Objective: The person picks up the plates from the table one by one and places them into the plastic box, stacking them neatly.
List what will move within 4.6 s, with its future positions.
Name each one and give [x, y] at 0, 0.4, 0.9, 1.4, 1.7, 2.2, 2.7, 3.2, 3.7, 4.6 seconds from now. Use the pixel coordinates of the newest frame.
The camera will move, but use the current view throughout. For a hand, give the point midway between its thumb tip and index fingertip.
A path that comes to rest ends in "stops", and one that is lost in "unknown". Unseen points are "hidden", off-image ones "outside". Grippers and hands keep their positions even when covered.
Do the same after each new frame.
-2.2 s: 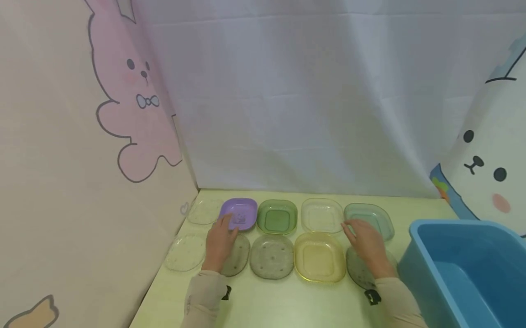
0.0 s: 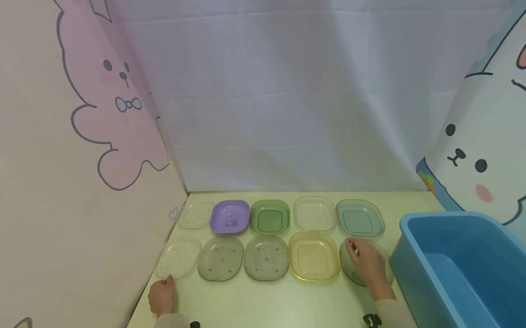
clear plastic plate: [178, 258] [178, 257] [188, 248] [217, 238] [229, 235] [250, 233] [274, 232] [299, 233] [310, 238] [313, 243]
left hand: [168, 283] [167, 283] [176, 269] [195, 252] [209, 243] [228, 240] [251, 238] [274, 237] [283, 239] [286, 244]
right hand: [347, 243] [345, 247] [344, 247] [346, 249] [345, 250] [345, 252] [344, 254] [344, 252] [342, 246] [339, 250]

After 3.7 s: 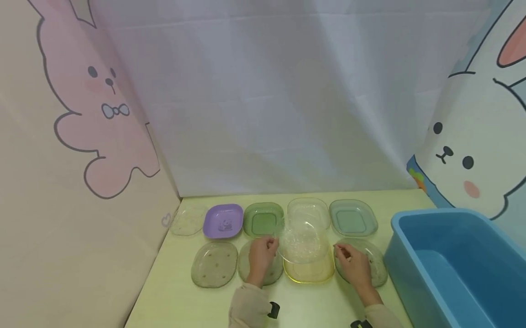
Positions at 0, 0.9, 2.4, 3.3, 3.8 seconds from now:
clear plastic plate: [302, 241] [305, 245] [306, 242] [324, 206] [326, 170]
left hand: [277, 242] [279, 247] [276, 245] [260, 262] [267, 263]
right hand: [335, 246] [333, 251] [334, 250] [353, 216] [357, 180]

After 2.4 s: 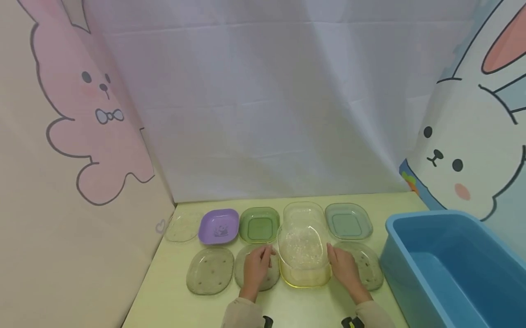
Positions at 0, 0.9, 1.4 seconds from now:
clear plastic plate: [302, 246] [320, 210] [321, 174]
left hand: [272, 250] [256, 267] [264, 269]
right hand: [330, 253] [348, 219] [352, 183]

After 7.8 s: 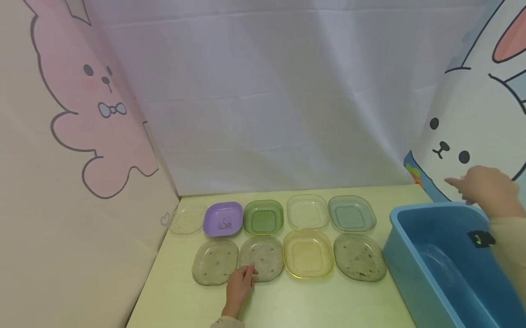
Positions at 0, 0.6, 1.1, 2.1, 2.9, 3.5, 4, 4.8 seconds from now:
left hand: [255, 269] [254, 270] [256, 269] [262, 274] [261, 273] [230, 262] [197, 256] [186, 271]
right hand: [460, 191] [421, 168] [390, 165] [336, 220] [347, 244] [352, 255] [354, 255] [352, 260]

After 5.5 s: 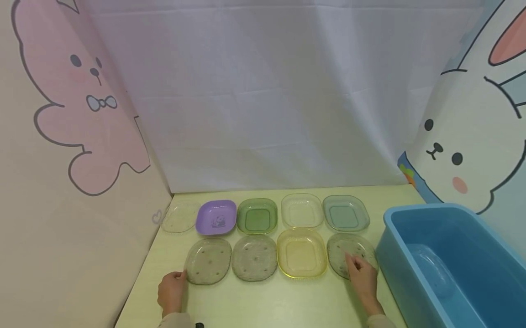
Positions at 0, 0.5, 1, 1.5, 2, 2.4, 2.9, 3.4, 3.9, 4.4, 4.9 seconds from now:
smoky gray translucent plate: [208, 261] [205, 259] [199, 249] [200, 240] [207, 234] [219, 231] [246, 234] [268, 239] [284, 243] [291, 245] [291, 243]
left hand: [182, 275] [179, 273] [172, 267] [177, 261] [185, 255] [198, 251] [224, 252] [245, 257] [261, 259] [267, 261] [267, 260]
right hand: [348, 262] [350, 263] [348, 264] [349, 264] [347, 264] [346, 265] [344, 265] [344, 263] [342, 261] [329, 255] [316, 256]

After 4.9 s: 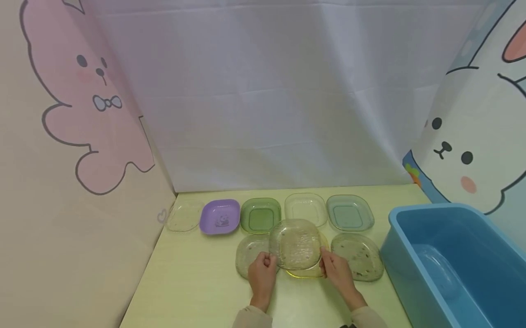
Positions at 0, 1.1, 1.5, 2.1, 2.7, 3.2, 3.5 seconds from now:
smoky gray translucent plate: [295, 244] [296, 245] [299, 240] [303, 218] [310, 181] [337, 150] [371, 161]
left hand: [271, 260] [273, 261] [272, 259] [258, 257] [255, 259] [252, 259] [250, 260]
right hand: [320, 257] [319, 258] [322, 253] [327, 232] [335, 193] [370, 165] [403, 173]

